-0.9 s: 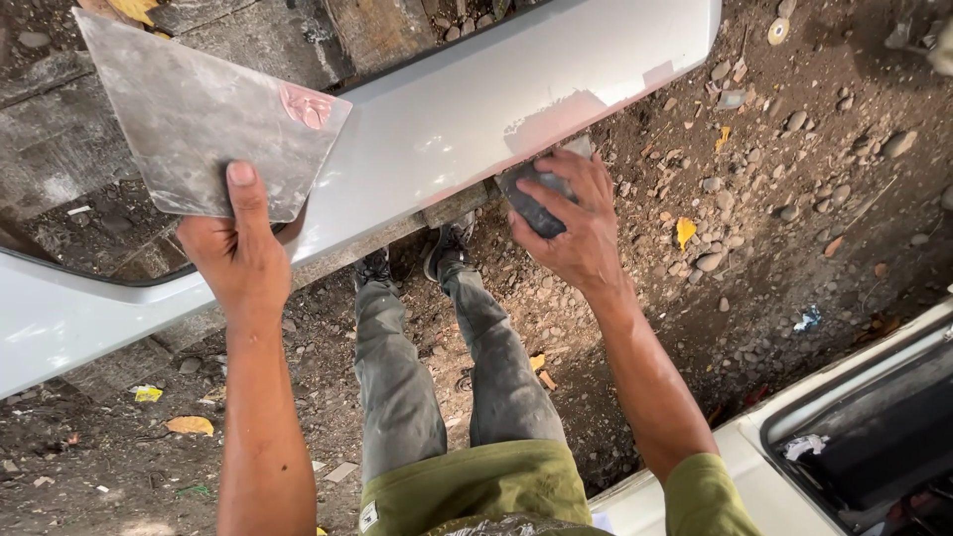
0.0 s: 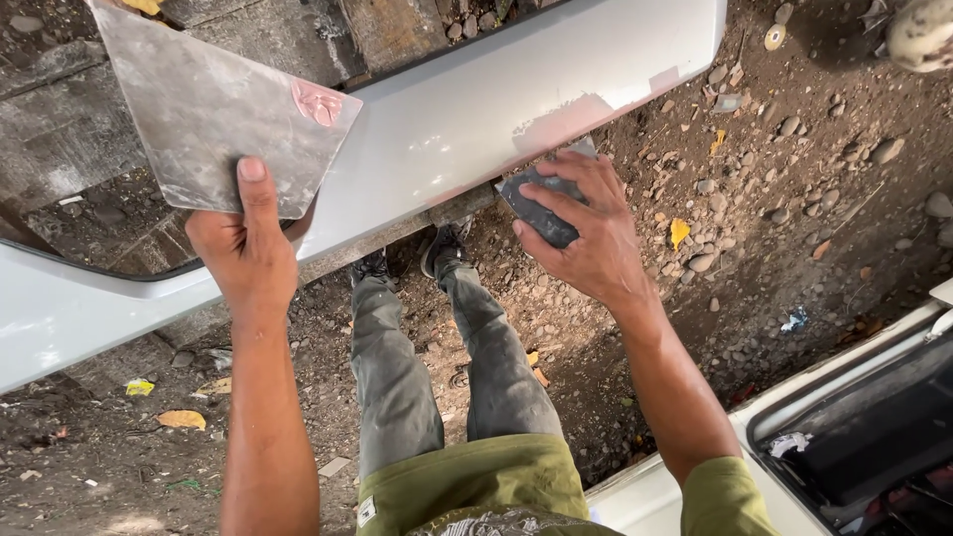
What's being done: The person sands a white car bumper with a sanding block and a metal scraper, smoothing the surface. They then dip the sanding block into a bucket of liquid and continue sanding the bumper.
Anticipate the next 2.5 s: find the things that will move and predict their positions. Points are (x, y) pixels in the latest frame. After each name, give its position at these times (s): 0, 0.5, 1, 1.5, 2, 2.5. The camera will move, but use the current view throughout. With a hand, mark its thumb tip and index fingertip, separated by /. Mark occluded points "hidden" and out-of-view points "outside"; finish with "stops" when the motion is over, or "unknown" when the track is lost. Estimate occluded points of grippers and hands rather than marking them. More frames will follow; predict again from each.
small dark metal scraper: (546, 192) (549, 186) (559, 180) (564, 183) (551, 181) (554, 181)
left hand: (252, 168)/(285, 186) (254, 171)/(292, 206) (252, 171)/(285, 185) (249, 180)/(281, 193) (251, 178)/(281, 189) (249, 176)/(283, 200)
right hand: (519, 228)/(526, 194) (520, 217)/(529, 185) (525, 208)/(537, 179) (532, 213)/(543, 186) (516, 211)/(527, 185) (520, 211)/(530, 182)

